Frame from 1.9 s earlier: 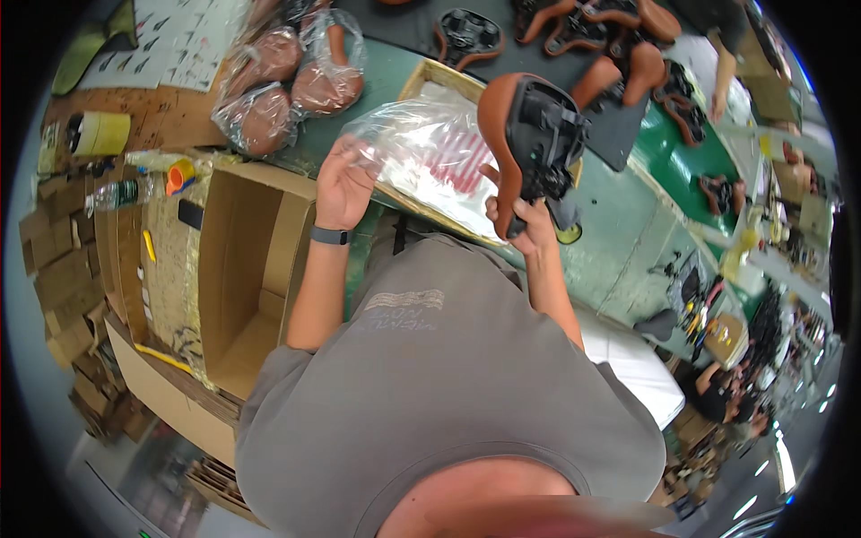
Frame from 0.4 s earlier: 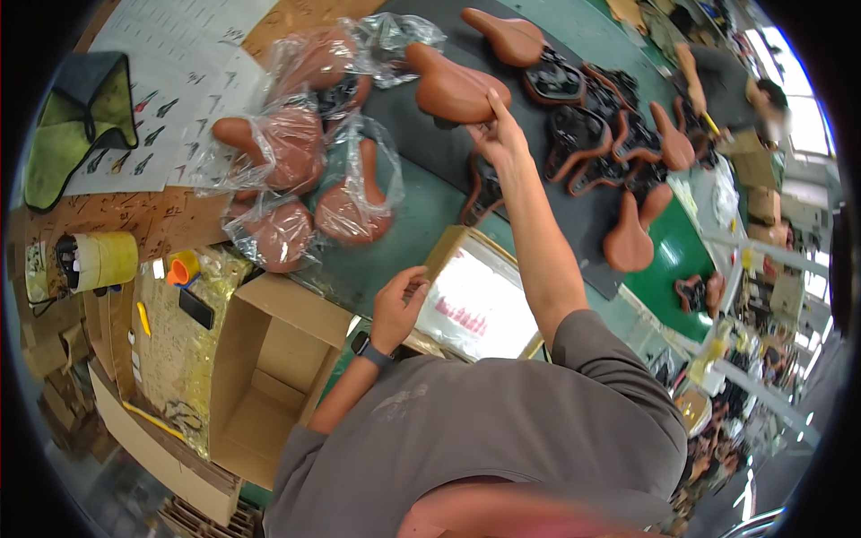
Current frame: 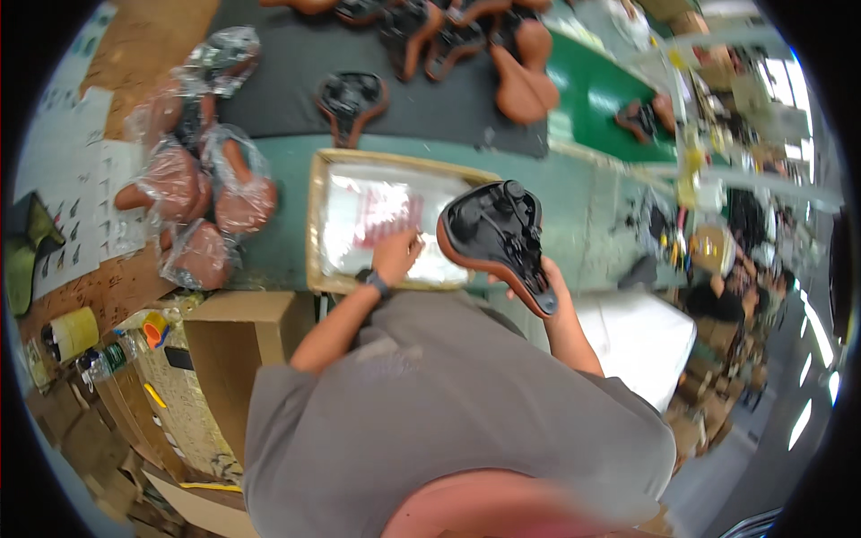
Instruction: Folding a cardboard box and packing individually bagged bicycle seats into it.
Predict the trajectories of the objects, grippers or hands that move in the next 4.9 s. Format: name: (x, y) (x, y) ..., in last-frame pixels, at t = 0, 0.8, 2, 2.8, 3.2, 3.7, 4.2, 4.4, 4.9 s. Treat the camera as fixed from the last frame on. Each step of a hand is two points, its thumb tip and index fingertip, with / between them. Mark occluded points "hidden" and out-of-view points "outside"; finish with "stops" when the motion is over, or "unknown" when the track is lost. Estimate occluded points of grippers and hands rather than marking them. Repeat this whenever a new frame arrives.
brown bicycle seat: (498, 239) (518, 253) (483, 128) (192, 158) (222, 160) stops
brown bicycle seat: (350, 102) (350, 102) (350, 102) (361, 96) (377, 71) (541, 250) (529, 280) (528, 270) (404, 202)
clear plastic bag: hidden (384, 209) (372, 192) (184, 167) (228, 170) stops
clear plastic bag: hidden hidden hidden hidden hidden (397, 219) (395, 220) (389, 221) (401, 257)
left hand: (421, 243)/(418, 236) (430, 244)/(425, 234) (240, 211)/(246, 204) (180, 201)/(154, 202) (371, 222)/(369, 215) (454, 232)/(446, 229) (460, 239)/(451, 237) (437, 235)/(436, 234) (414, 271)/(420, 266)
right hand: (551, 254)/(502, 240) (531, 296)/(523, 288) (452, 188)/(427, 171) (330, 133)/(362, 130) (417, 74)/(360, 104) (548, 280)/(536, 282) (531, 294)/(521, 298) (534, 299)/(526, 295) (447, 266)/(437, 251)

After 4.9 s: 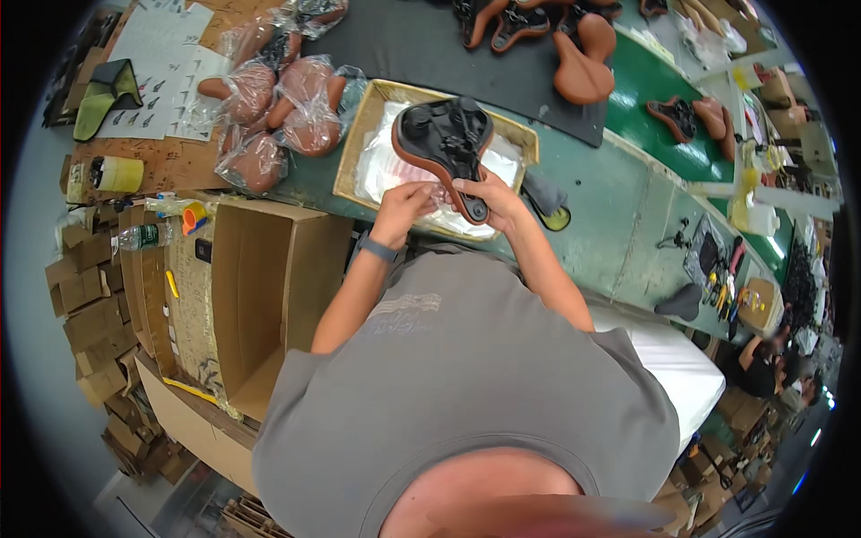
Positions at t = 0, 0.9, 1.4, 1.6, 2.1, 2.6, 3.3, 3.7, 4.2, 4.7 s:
brown bicycle seat: (445, 144) (418, 48) (383, 14) stops
brown bicycle seat: (581, 74) (581, 74) (597, 101) (598, 198) (579, 244) (474, 147) (480, 102) (398, 29) (338, 36) (338, 36)
brown bicycle seat: (596, 35) (596, 35) (596, 35) (596, 35) (596, 35) (596, 35) (596, 35) (597, 33) (582, 142) (581, 224)
clear plastic bag: (428, 188) (414, 39) (402, 18) stops
clear plastic bag: hidden hidden (431, 172) (431, 172) (429, 167) (434, 173) (470, 62) (377, 38) (336, 38) (336, 38)
left hand: (428, 187)/(437, 188) (314, 18)/(320, 15) (503, 171)/(496, 170) (495, 198)/(487, 192) (477, 180)/(476, 182) (429, 192)/(434, 192) (489, 70)/(502, 62) (335, 42)/(329, 41) (500, 192)/(491, 187) (485, 184)/(483, 187)
right hand: (457, 182)/(453, 171) (509, 48)/(515, 41) (564, 85)/(588, 74) (602, 216)/(631, 218) (568, 261)/(562, 261) (484, 188)/(471, 178) (509, 113)/(519, 82) (580, 52)/(618, 53) (604, 174)/(581, 170) (576, 249)/(569, 240)

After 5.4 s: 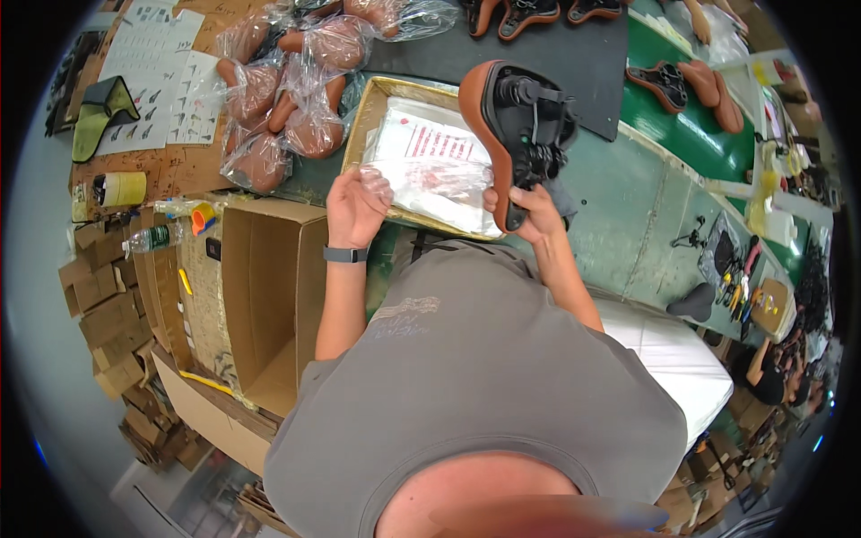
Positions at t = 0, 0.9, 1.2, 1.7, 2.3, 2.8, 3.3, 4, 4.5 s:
brown bicycle seat: (518, 128) (288, 55) stops
brown bicycle seat: (529, 13) (528, 10) (540, 55) (626, 206) (523, 189) (450, 134) (335, 79) (332, 121) (332, 121)
brown bicycle seat: outside outside outside outside outside outside outside (521, 96) (598, 268)
clear plastic bag: (430, 182) (275, 68) stops
clear plastic bag: hidden (445, 162) (445, 162) (445, 162) (442, 168) (449, 147) (327, 88) (326, 125) (326, 125)
left hand: (347, 166)/(354, 163) (353, 89)/(349, 89) (497, 178)/(492, 170) (502, 195)/(497, 190) (452, 167)/(458, 172) (403, 189)/(407, 170) (307, 104)/(318, 103) (497, 202)/(488, 188) (488, 183)/(486, 183)
right hand: (511, 189)/(496, 169) (506, 27)/(543, 32) (549, 72)/(557, 81) (642, 258)/(595, 230) (511, 233)/(532, 207) (458, 184)/(465, 157) (483, 24)/(521, 23) (579, 132)/(496, 134) (564, 296)/(581, 284)

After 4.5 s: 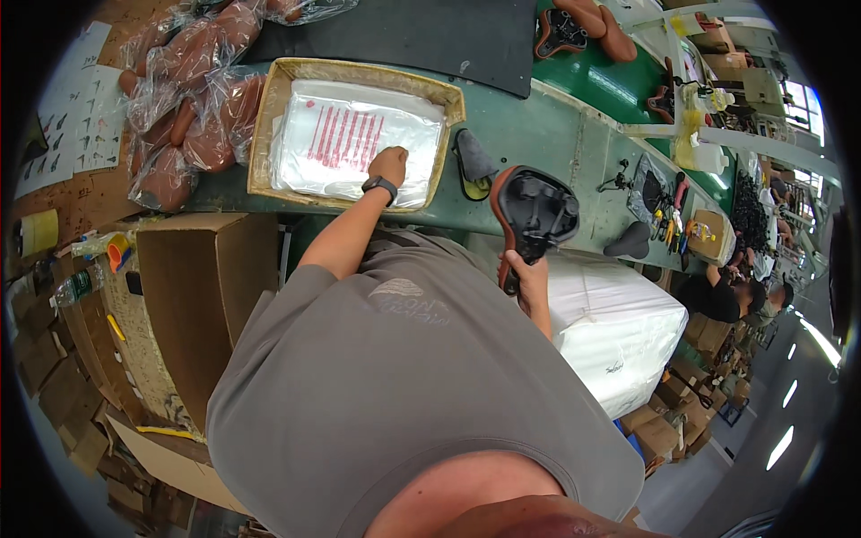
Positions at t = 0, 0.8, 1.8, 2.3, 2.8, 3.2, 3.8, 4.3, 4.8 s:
brown bicycle seat: (534, 218) (390, 139) (269, 59) (256, 62) stops
brown bicycle seat: outside outside outside (466, 7) (522, 163) (490, 195) (365, 132) (369, 100) (357, 75)
brown bicycle seat: outside outside outside (502, 25) (501, 80) stops
clear plastic bag: (357, 141) (366, 145) (256, 66) (242, 73) stops
clear plastic bag: hidden hidden hidden (355, 136) (355, 136) (355, 147) (353, 194) (305, 169) (235, 63)
left hand: (403, 153)/(401, 155) (303, 179)/(312, 176) (259, 57)/(240, 44) (428, 137)/(425, 133) (421, 162)/(413, 163) (387, 157)/(389, 158) (360, 182)/(367, 182) (265, 143)/(276, 134) (185, 125)/(203, 121)
right hand: (505, 251)/(520, 237) (406, 171)/(407, 135) outside (469, 48)/(485, 54) (507, 204)/(507, 207) (478, 230)/(480, 223) (383, 175)/(378, 157) (413, 183)/(399, 151) (419, 142)/(406, 113)

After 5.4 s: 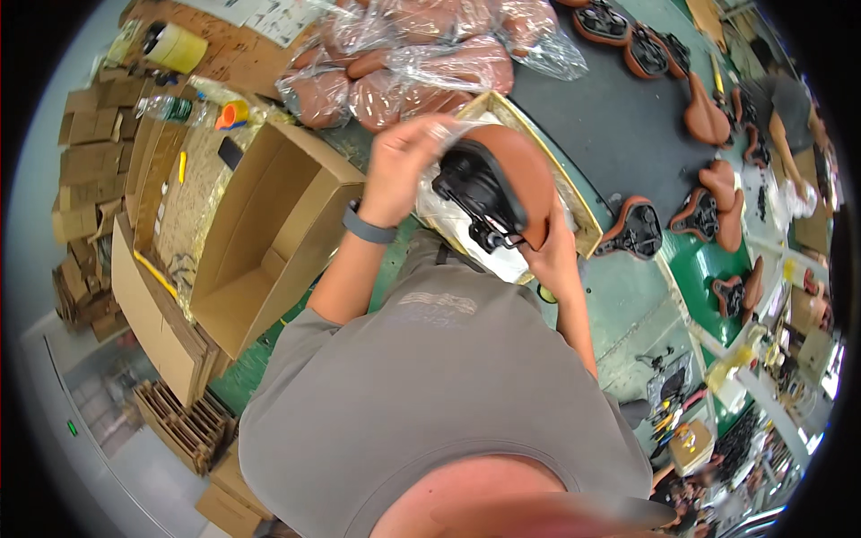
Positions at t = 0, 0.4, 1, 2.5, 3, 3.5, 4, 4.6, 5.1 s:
brown bicycle seat: (498, 186) (446, 126) (335, 49) (358, 50) (358, 50) (358, 50) hidden hidden hidden
brown bicycle seat: (632, 229) (632, 229) (631, 216) (561, 247) (573, 216) (587, 152) (430, 33) (478, 15) (478, 15)
brown bicycle seat: (705, 116) (705, 116) (705, 116) (705, 116) (705, 116) (705, 116) (712, 116) (602, 185) (602, 185)
brown bicycle seat: (647, 54) (647, 54) (647, 54) (647, 54) (647, 54) (647, 54) (647, 54) (640, 50) (537, 126)
brown bicycle seat: (728, 121) (728, 121) (728, 121) (728, 121) (728, 121) (728, 121) (728, 121) (728, 121) (677, 134)
clear plastic bag: (451, 168) (431, 126) (333, 43) (350, 47) (350, 47) (350, 47) hidden hidden hidden
clear plastic bag: hidden hidden (493, 194) (487, 199) (469, 225) (594, 146) (414, 31) (473, 13) (473, 13)
left hand: (445, 142)/(462, 133) (464, 209)/(474, 207) (358, 65)/(365, 71) (504, 221)/(505, 229) (402, 187)/(410, 193) (541, 185)/(533, 165) (409, 49)/(392, 29) (653, 72)/(649, 49) (627, 55)/(636, 35)
right hand: (517, 242)/(542, 184) (486, 192)/(511, 133) (617, 203)/(643, 216) (533, 297)/(538, 279) (538, 283)/(533, 251) (546, 197)/(574, 171) (709, 130)/(726, 161) (700, 123)/(707, 119) (679, 126)/(687, 129)

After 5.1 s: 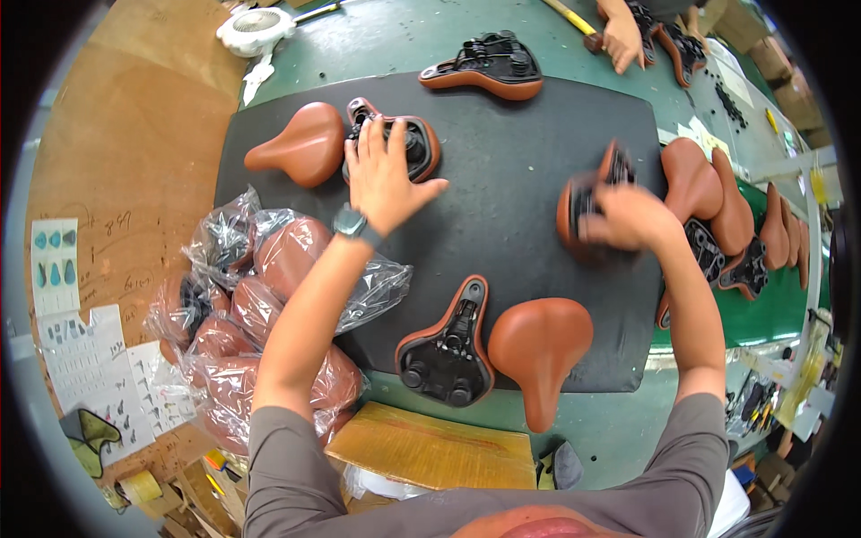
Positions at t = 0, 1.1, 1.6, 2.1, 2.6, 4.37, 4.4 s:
brown bicycle seat: (397, 145) (464, 275) stops
brown bicycle seat: (487, 69) (624, 283) (620, 413) (600, 402) stops
brown bicycle seat: (596, 204) (573, 387) stops
brown bicycle seat: (301, 145) (320, 151) outside outside outside outside outside
clear plastic bag: (426, 477) (426, 477) (426, 477) (426, 477) (426, 477) (363, 535) (366, 537)
left hand: (432, 193)/(413, 147) (356, 167)/(354, 118) outside outside (502, 482)/(491, 474) outside outside
right hand: (588, 221)/(604, 199) (635, 323)/(651, 286) (594, 500)/(636, 453) outside outside outside outside

